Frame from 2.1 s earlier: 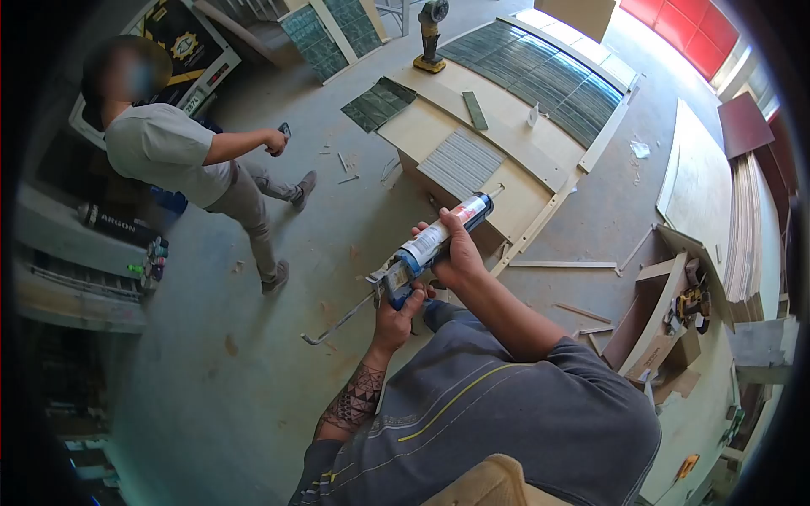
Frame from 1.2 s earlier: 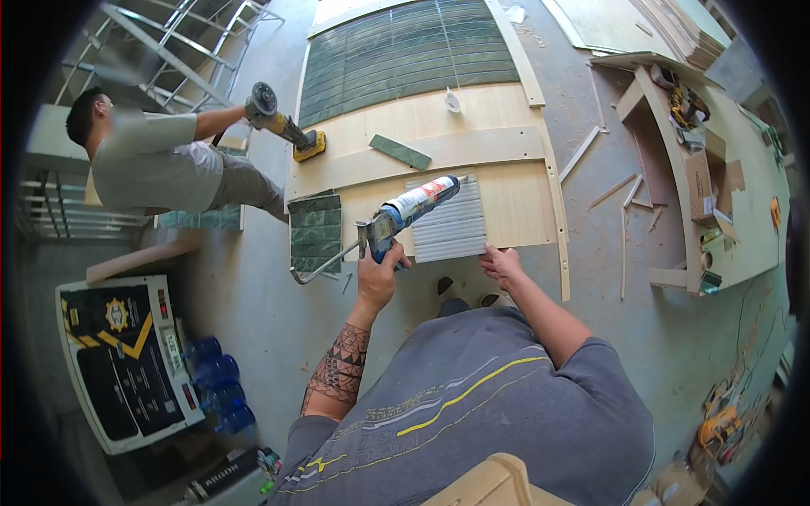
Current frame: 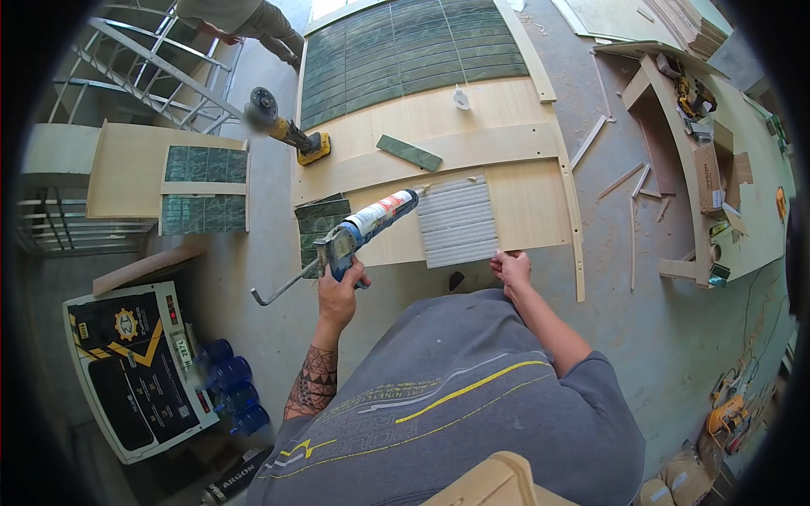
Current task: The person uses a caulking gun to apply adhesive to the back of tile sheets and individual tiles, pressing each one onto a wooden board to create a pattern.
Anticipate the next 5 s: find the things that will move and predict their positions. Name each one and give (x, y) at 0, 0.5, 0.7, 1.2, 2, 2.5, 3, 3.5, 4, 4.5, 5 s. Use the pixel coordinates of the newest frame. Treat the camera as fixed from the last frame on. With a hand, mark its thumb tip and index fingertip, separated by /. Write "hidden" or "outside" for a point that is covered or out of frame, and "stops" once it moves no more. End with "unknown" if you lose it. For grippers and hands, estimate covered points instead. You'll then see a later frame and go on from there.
blue caulking gun: (364, 225) (415, 224) (406, 227) (407, 240) (375, 260) (391, 259) (365, 236) (384, 263) (363, 274) (410, 275) (374, 283)
left hand: (358, 265)/(359, 265) (396, 267)/(398, 266) (388, 270)/(387, 267) (387, 284)/(386, 281) (355, 305)/(357, 302) (368, 305)/(369, 299) (350, 279)/(350, 276) (362, 309)/(362, 305) (345, 320)/(346, 316) (385, 317)/(386, 315) (353, 330)/(353, 327)

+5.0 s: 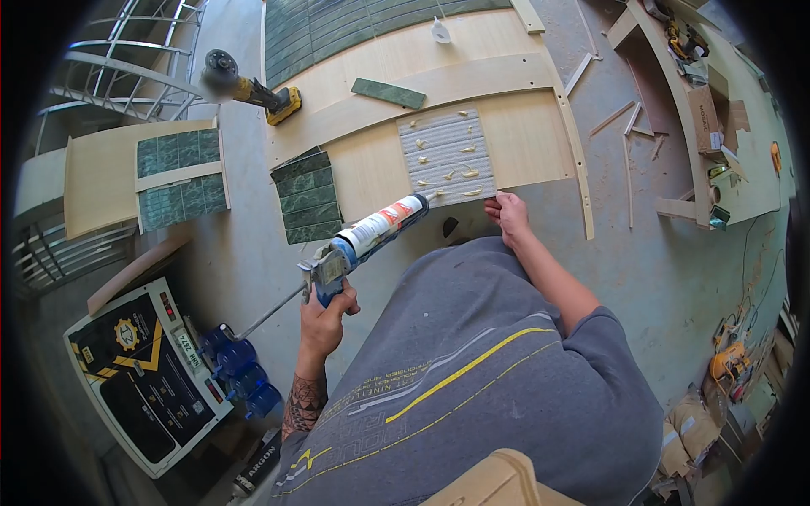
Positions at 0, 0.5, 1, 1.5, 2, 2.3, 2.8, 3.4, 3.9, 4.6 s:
blue caulking gun: (366, 235) (349, 243) (309, 200) (388, 86) (372, 87) (374, 95) stops
green tile sheet with ribbed gray back: (447, 158) (446, 158) (446, 159) (448, 159) (448, 159) (449, 163) (450, 157) (449, 136) (501, 129) (526, 155)
left hand: (349, 294)/(348, 290) (334, 294)/(336, 288) (284, 258)/(301, 245) (340, 111)/(369, 110) (344, 104)/(354, 123) (351, 121)/(340, 128) (352, 142)/(346, 150) (441, 159)/(451, 153) (488, 130)/(499, 125) (511, 105)/(500, 103)
right hand: (497, 192)/(492, 195) (498, 191)/(493, 195) (500, 190)/(495, 197) (497, 212)/(505, 210) (462, 220)/(464, 207) (445, 207)/(443, 202) (448, 196)/(440, 187) (469, 141)/(475, 134) (533, 135)/(552, 140) (555, 191)/(551, 191)

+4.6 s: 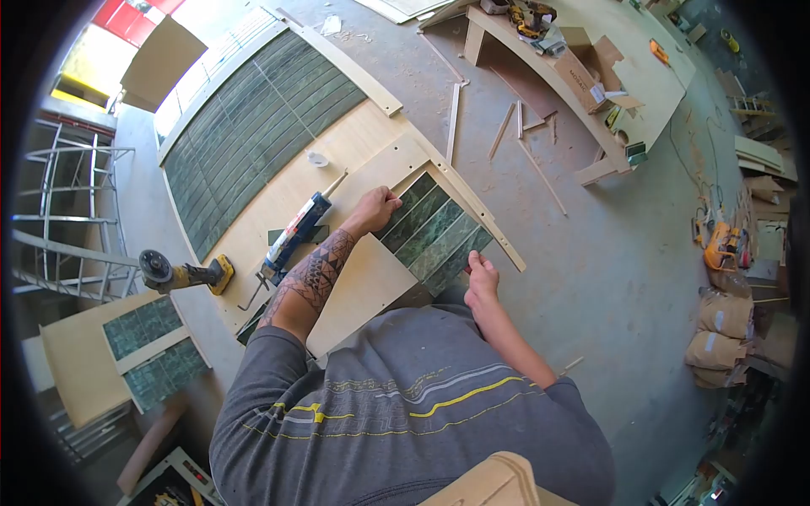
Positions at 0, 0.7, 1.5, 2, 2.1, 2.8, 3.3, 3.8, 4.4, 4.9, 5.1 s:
green tile sheet with ribbed gray back: (434, 233) (430, 224) stops
left hand: (400, 201)/(391, 203) (403, 187)/(395, 187) (407, 190)/(400, 185) (439, 223)/(414, 195) unknown
right hand: (472, 250)/(469, 251) (464, 241)/(459, 246) (465, 242)/(466, 248) (466, 245)/(467, 249) (466, 244)/(467, 249) (466, 241)/(469, 246) (466, 244)/(468, 248) (465, 236)/(469, 242) (465, 228)/(465, 245) (470, 228)/(466, 239) (474, 233)/(468, 237)

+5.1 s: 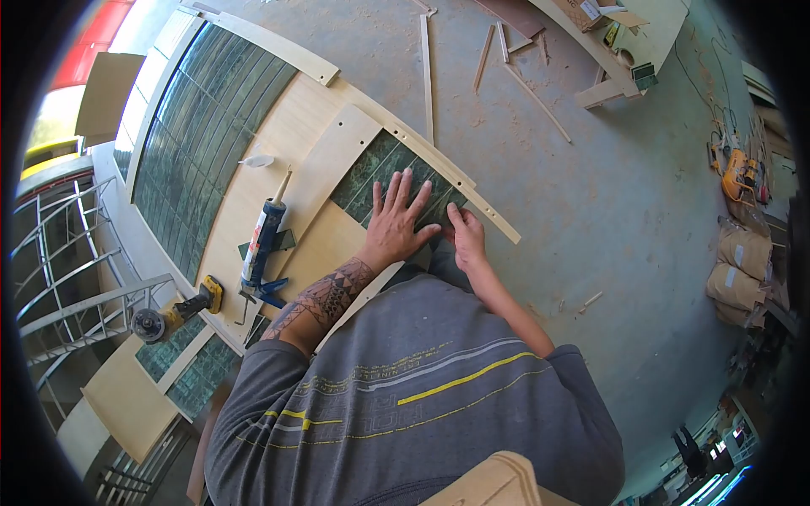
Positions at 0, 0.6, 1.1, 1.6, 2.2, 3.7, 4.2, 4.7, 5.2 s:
left hand: (434, 223)/(424, 180) (438, 217)/(429, 178) (383, 250)/(376, 246) (400, 250)/(400, 262) (381, 237)/(377, 251) (346, 205)/(344, 183) (406, 225)/(386, 181) (406, 217)/(386, 176) (417, 213)/(385, 174)
right hand: (453, 205)/(447, 209) (446, 209)/(441, 217) (455, 216)/(468, 201) (449, 202)/(460, 177) stops

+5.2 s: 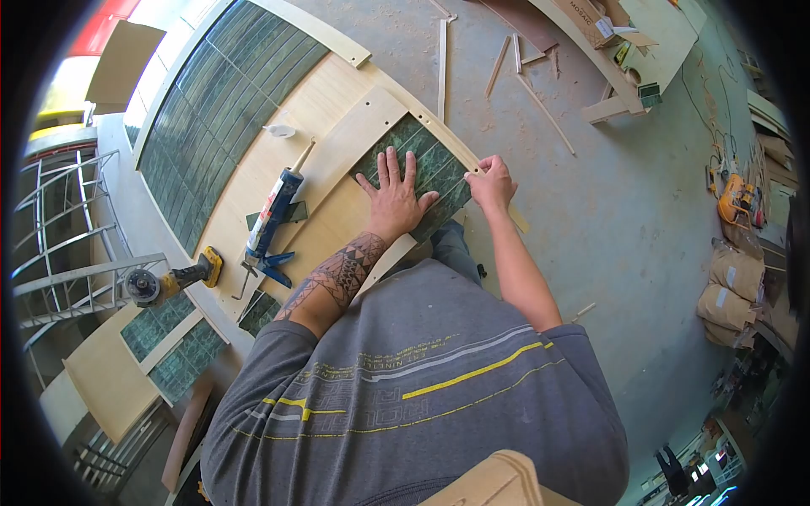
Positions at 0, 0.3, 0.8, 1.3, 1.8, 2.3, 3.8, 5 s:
left hand: (435, 194)/(408, 153) (433, 191)/(410, 153) (425, 187)/(409, 149) (416, 215)/(422, 181) unknown
right hand: (467, 173)/(483, 164) (467, 178)/(481, 164) (440, 224)/(451, 211) (433, 220)/(438, 225) (433, 218)/(438, 223) (433, 220)/(439, 224) (451, 205)/(457, 205) (426, 221)/(425, 192)

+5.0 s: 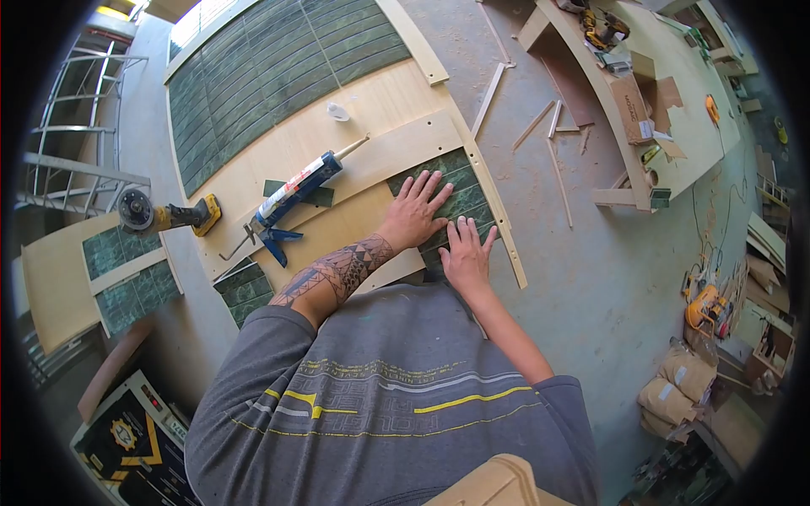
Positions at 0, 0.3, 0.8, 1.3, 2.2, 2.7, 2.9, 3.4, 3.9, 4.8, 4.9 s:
blue caulking gun: (287, 197) (287, 197) (287, 197) (287, 197) (287, 197) (287, 197) (287, 197) (290, 195) (277, 198) (299, 283) (298, 287)
green tile sheet with ribbed gray back: (246, 292) (246, 292) (246, 292) (247, 312) (334, 272) (344, 269) (355, 258) (347, 267) (367, 255) (373, 266) (373, 265)
left hand: (445, 221)/(450, 185) (445, 221)/(448, 184) (278, 281)/(264, 268) (246, 314)/(228, 314) (339, 254)/(343, 235) (320, 241)/(325, 247) (317, 235)/(318, 238) (283, 231)/(267, 235) (264, 225)/(274, 225) (291, 325)/(293, 318) (293, 330)/(295, 323)
right hand: (444, 251)/(452, 224) (445, 240)/(454, 218) (385, 252)/(399, 232) (267, 303)/(275, 282) (357, 275)/(356, 247) (332, 284)/(326, 251) (330, 277)/(326, 246) (344, 291)/(339, 277) (404, 280)/(406, 275) (400, 281)/(400, 276) (400, 281)/(399, 277)

